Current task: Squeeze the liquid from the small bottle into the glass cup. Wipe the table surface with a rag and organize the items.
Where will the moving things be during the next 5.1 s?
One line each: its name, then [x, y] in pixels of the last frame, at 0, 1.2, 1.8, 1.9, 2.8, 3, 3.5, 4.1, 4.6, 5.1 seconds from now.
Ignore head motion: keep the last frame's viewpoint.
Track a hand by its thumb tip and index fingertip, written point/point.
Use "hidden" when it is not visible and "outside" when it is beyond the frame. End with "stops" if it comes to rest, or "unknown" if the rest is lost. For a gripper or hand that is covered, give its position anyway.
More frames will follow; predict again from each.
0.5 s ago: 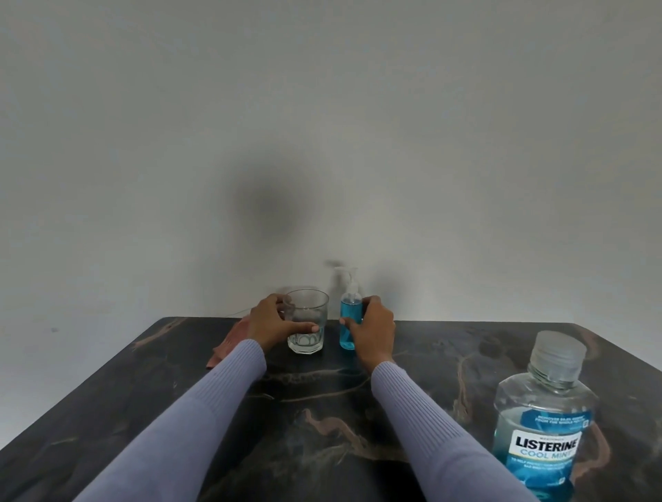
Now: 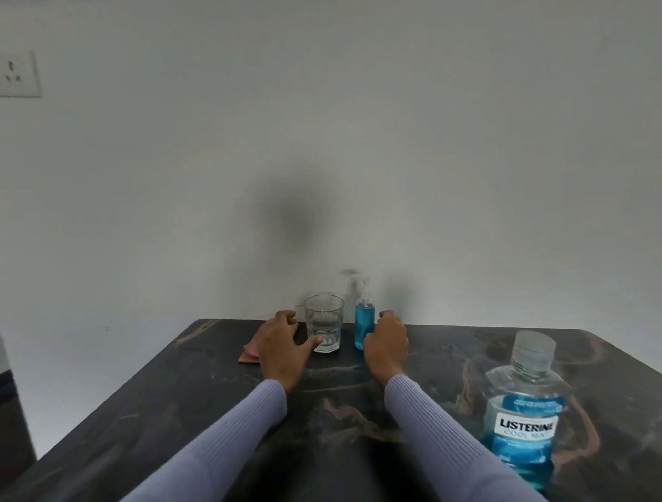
Listerine mouthwash bottle: [525, 416] [506, 405] [420, 322] [418, 317] [411, 310] stops
folded pink rag: [252, 347] [252, 347] [252, 347] [252, 347] [252, 347] [252, 347] [262, 341] [272, 318] [394, 337] [423, 487]
left hand: [322, 334]/[295, 314] [486, 438]/[470, 408] [409, 335]/[399, 324] [405, 331]/[397, 321] [361, 355]/[352, 337] [298, 355]/[292, 340] [230, 365]/[231, 353] [237, 377]/[238, 364] [257, 440]/[268, 430] outside/[266, 493]
right hand: [364, 328]/[377, 314] [526, 439]/[524, 411] [433, 333]/[435, 325] [430, 329]/[432, 321] [401, 348]/[404, 345] [348, 345]/[352, 344] [259, 357]/[267, 349] [279, 317]/[275, 327] [421, 324]/[404, 314] outside/[394, 439]

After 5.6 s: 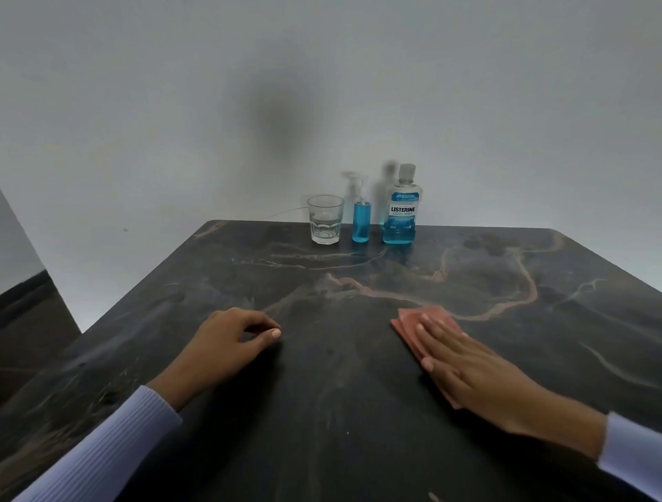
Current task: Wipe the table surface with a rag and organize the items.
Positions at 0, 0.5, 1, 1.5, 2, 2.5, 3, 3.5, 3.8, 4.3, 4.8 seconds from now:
folded pink rag: [430, 347] [338, 382] [436, 393] [349, 321] [479, 352] [373, 324] [443, 324] [440, 322] [439, 327] [359, 265] [310, 232]
left hand: [278, 329]/[285, 326] [277, 316]/[281, 315] [304, 306]/[307, 308] [297, 291]/[296, 298] [317, 328]/[315, 327] [318, 329]/[319, 326] [331, 319]/[325, 320] [405, 302]/[400, 310] [407, 302]/[406, 313] [353, 257]/[350, 248] [295, 222]/[292, 220]
right hand: [420, 358]/[411, 316] [341, 416]/[315, 368] [512, 496]/[452, 412] [340, 339]/[328, 309] [473, 382]/[458, 332] [361, 344]/[355, 310] [424, 334]/[433, 326] [431, 342]/[429, 334] [439, 305]/[425, 320] [379, 262]/[375, 248] [328, 239]/[338, 232]

